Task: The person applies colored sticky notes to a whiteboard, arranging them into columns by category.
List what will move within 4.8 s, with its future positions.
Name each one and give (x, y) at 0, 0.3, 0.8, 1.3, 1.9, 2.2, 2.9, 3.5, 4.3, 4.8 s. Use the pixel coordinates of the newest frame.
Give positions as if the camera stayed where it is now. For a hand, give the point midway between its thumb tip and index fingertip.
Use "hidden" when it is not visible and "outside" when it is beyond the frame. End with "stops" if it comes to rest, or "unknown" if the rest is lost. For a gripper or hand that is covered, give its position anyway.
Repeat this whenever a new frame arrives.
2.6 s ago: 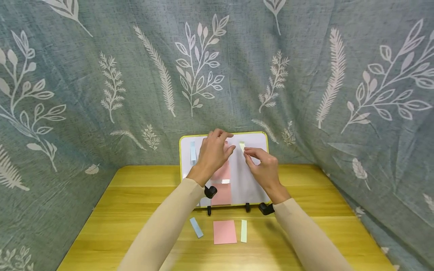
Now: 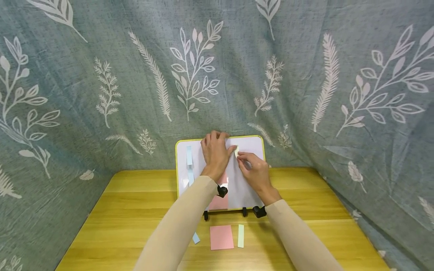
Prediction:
left hand: (237, 140) (238, 139) (238, 140) (237, 139) (232, 142) (230, 152) (231, 183) (233, 209) (237, 232) (237, 236)
right hand: (243, 157) (242, 158) (242, 159) (243, 160) (245, 170) (244, 177) (243, 196) (243, 213) (241, 232) (242, 235)

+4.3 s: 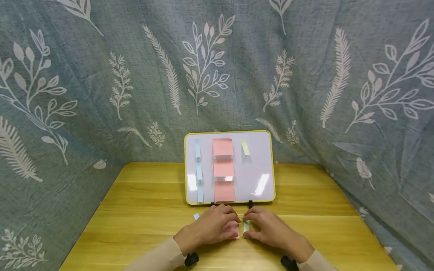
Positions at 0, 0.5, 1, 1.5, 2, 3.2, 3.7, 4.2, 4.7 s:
pale yellow-green sticky note strip: (246, 227) (246, 227) (246, 227) (247, 229) (248, 228) (247, 223) (247, 220) (250, 215) (255, 210)
left hand: (243, 224) (243, 228) (246, 228) (248, 230) (249, 230) (251, 223) stops
right hand: (247, 224) (248, 228) (248, 228) (249, 229) (252, 227) (251, 217) (251, 213) (254, 206) (261, 199)

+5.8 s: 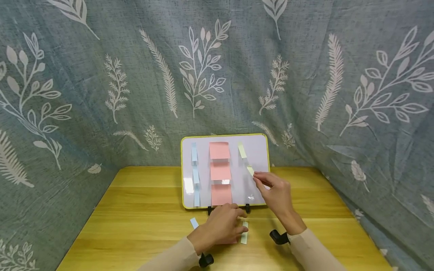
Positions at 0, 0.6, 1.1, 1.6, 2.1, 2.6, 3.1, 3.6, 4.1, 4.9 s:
left hand: (251, 220) (248, 198) (241, 179) (236, 164) (239, 154) (246, 149) (247, 149) (248, 149) (248, 147) (245, 146)
right hand: (258, 176) (252, 172) (250, 172) (250, 172) (249, 171) (249, 173) stops

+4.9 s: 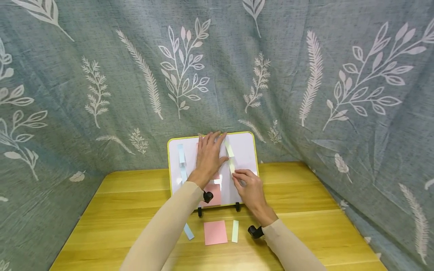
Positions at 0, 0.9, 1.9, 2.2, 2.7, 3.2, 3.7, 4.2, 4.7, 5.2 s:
pale yellow-green sticky note strip: (235, 231) (235, 231) (235, 231) (235, 231) (235, 231) (234, 231) (234, 229) (234, 226) (235, 225) (237, 220)
left hand: (232, 145) (227, 174) (229, 215) (229, 228) (228, 231) (227, 231) (228, 230) (235, 225) (239, 226) (239, 226)
right hand: (237, 174) (242, 188) (239, 217) (237, 228) (237, 231) (237, 230) (238, 225) (240, 223) (241, 220) (243, 213)

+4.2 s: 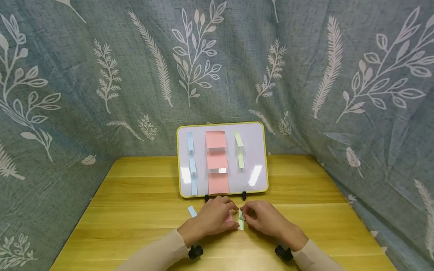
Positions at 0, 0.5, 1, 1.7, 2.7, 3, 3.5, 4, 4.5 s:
pale yellow-green sticky note strip: (241, 216) (242, 215) (244, 210) (248, 206) (257, 187) (254, 185) (250, 182) (245, 180) (244, 179)
left hand: (243, 215) (246, 216) (246, 216) (247, 215) (248, 216) (248, 216) (247, 214) (242, 204) (240, 198)
right hand: (248, 213) (248, 211) (251, 204) (255, 197) (266, 186) (264, 186) (258, 185) (253, 183) (251, 181)

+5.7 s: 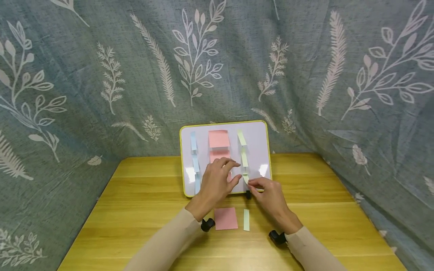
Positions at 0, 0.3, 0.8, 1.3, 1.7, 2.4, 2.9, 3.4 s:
left hand: (245, 169) (247, 164) (249, 162) stops

